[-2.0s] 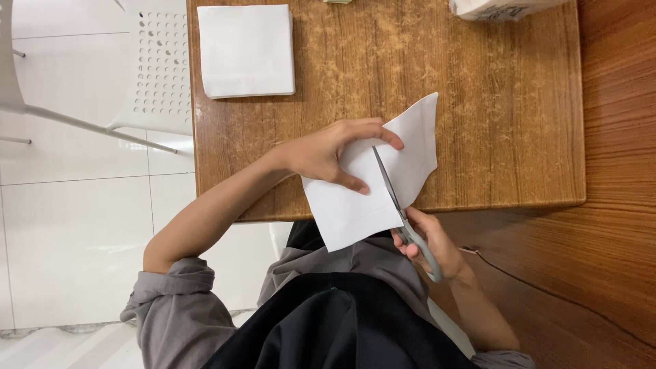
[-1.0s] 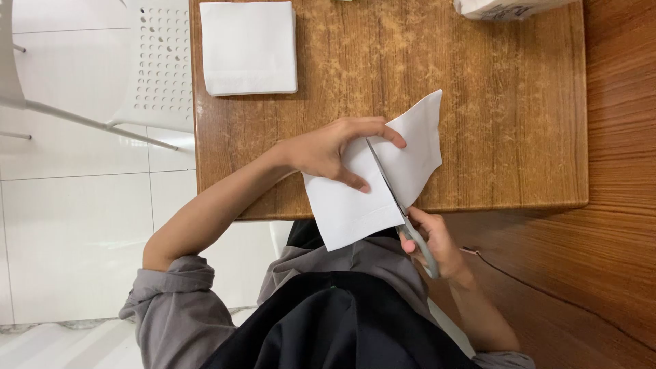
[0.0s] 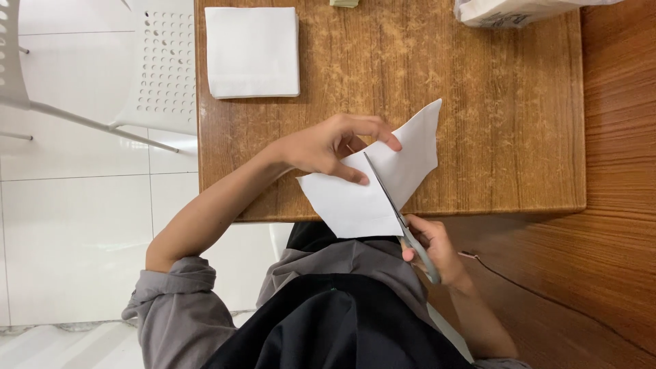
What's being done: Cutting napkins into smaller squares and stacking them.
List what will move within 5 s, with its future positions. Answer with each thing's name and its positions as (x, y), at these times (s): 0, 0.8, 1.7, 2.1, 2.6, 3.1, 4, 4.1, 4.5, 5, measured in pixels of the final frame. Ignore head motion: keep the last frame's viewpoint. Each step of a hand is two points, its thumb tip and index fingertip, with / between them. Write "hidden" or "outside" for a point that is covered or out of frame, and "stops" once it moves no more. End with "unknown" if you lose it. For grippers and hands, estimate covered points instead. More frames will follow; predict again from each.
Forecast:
grey-handled scissors: (404, 225) (401, 220) (511, 128) (507, 123) stops
white paper napkin: (377, 184) (379, 184) (374, 168) (384, 158) (375, 146) (394, 99) (319, 37) (287, 30) (246, 46) (247, 48)
left hand: (368, 180)/(396, 149) (368, 182)/(398, 148) (355, 153)/(375, 136) (368, 140)/(379, 129) (373, 125)/(366, 120) (365, 108)/(351, 49) (285, 49)/outside (257, 36)/outside (209, 50)/(196, 16) (203, 45)/(192, 33)
right hand: (402, 259)/(394, 235) (401, 255)/(390, 233) (506, 151)/(520, 151) (427, 151)/(449, 107) (423, 144)/(449, 97) (425, 101)/(431, 94) (356, 66)/(363, 41) (325, 55)/(330, 33) (284, 60)/(282, 47) (282, 63)/(286, 42)

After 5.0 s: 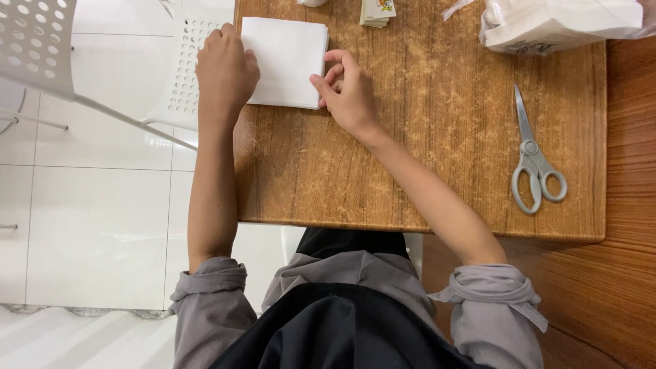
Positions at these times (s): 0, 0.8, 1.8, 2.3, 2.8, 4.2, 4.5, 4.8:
white paper napkin: hidden hidden (594, 25) (594, 24) (648, 22) (461, 138) (426, 170) (405, 173)
left hand: (243, 55)/(234, 44) (271, 53)/(236, 22) (267, 37)/(248, 12) (267, 38)/(250, 13) (284, 33)/(275, 18) (404, 165)/(409, 160) (403, 166)/(410, 95) (403, 155)/(416, 122)

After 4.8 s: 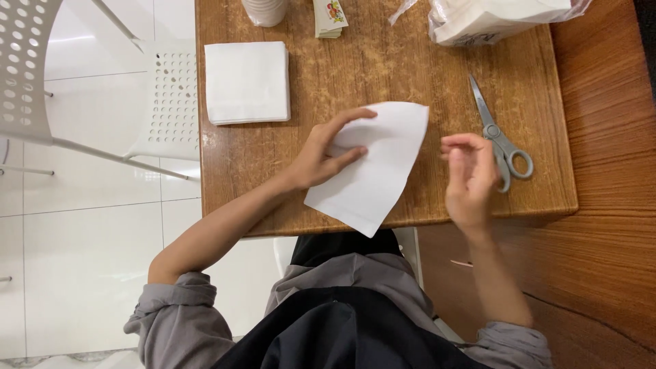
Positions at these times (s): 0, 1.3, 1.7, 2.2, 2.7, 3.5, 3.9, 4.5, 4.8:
grey-handled scissors: (492, 133) (422, 241) (422, 231) (420, 231) (418, 232) (417, 232) (413, 231) (406, 230) (405, 228)
white paper napkin: (371, 166) (370, 187) (373, 184) (371, 184) (370, 184) (370, 184) (368, 185) stops
left hand: (367, 149)/(372, 116) (358, 202)/(385, 169) (359, 204)/(392, 168) (359, 203)/(391, 168) (359, 205)/(392, 168) (359, 204)/(390, 168) (357, 205)/(389, 168) stops
right hand: (457, 148)/(452, 141) (427, 314)/(399, 248) (431, 307)/(400, 248) (431, 307)/(400, 249) (432, 305)/(400, 250) (432, 305)/(400, 248) (432, 305)/(400, 249) (433, 304)/(403, 251) (428, 292)/(404, 249)

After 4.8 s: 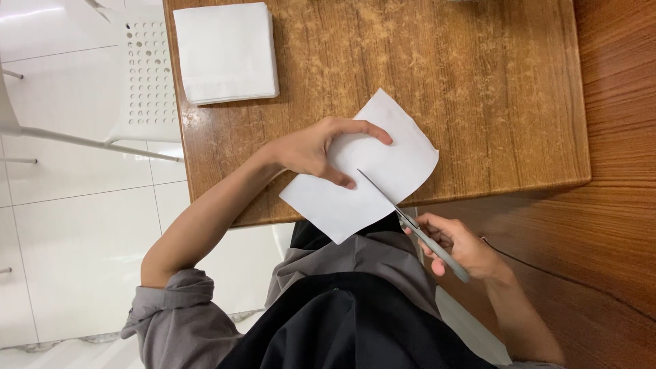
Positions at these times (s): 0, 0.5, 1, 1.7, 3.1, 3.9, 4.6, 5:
grey-handled scissors: (407, 220) (408, 221) (403, 219) (400, 218) (401, 218) (396, 212) stops
white paper napkin: (362, 169) (359, 170) (360, 173) (360, 175) (361, 180) (371, 184) stops
left hand: (351, 188)/(386, 146) (351, 188)/(386, 146) (351, 190)/(388, 149) (351, 190)/(388, 150) (353, 180)/(379, 148) (361, 197)/(392, 157) stops
right hand: (432, 274)/(406, 230) (434, 273)/(406, 232) (428, 267)/(399, 227) (418, 264)/(398, 225) (409, 253)/(398, 226) (409, 243)/(391, 223) (411, 251)/(387, 221) (407, 255)/(391, 228)

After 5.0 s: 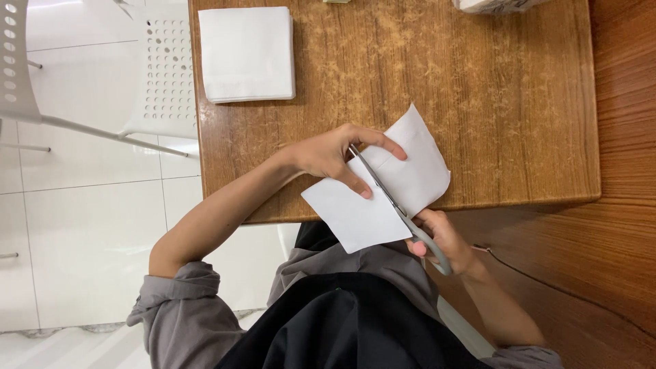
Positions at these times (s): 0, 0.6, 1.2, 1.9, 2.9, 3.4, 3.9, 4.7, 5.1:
grey-handled scissors: (401, 213) (400, 212) (500, 115) (511, 91) stops
white paper napkin: (380, 183) (384, 185) (377, 172) (393, 144) (389, 136) (390, 110) (395, 86) (389, 100) (393, 89)
left hand: (368, 198)/(399, 159) (366, 200)/(400, 158) (360, 176)/(387, 144) (367, 149)/(382, 96) (348, 109)/(370, 86) (362, 111)/(358, 80) (376, 134)/(395, 109) (353, 91)/(358, 60) (366, 107)/(348, 56)
right hand: (414, 258)/(399, 230) (408, 252)/(404, 230) (501, 141)/(522, 131) (418, 136)/(433, 121) (403, 133)/(410, 117) (394, 105)/(421, 90) (367, 144)/(385, 95) (403, 92)/(410, 90) (394, 104)/(414, 86)

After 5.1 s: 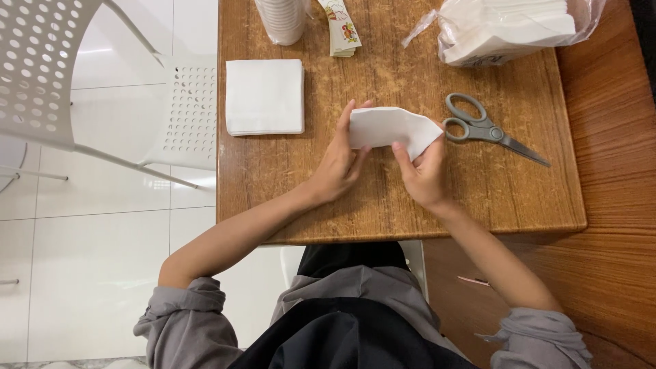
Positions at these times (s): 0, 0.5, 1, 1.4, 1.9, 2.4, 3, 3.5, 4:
white paper napkin: (393, 129) (325, 85) (265, 93) (263, 92) (265, 93) (270, 99) stops
left hand: (369, 144)/(354, 101) (285, 101)/(283, 61) (224, 100)/(223, 83) (227, 102)/(222, 91) (236, 95)/(225, 75) (237, 78)/(207, 42) (238, 72)/(218, 40) (238, 72)/(223, 43) (241, 71)/(226, 41)
right hand: (394, 141)/(411, 127) (346, 112)/(348, 89) (293, 106)/(297, 85) (297, 97)/(299, 78) (309, 85)/(307, 69) (564, 26)/(557, 25) (540, 33)/(539, 40) (536, 31)/(533, 39) (541, 34)/(534, 45)

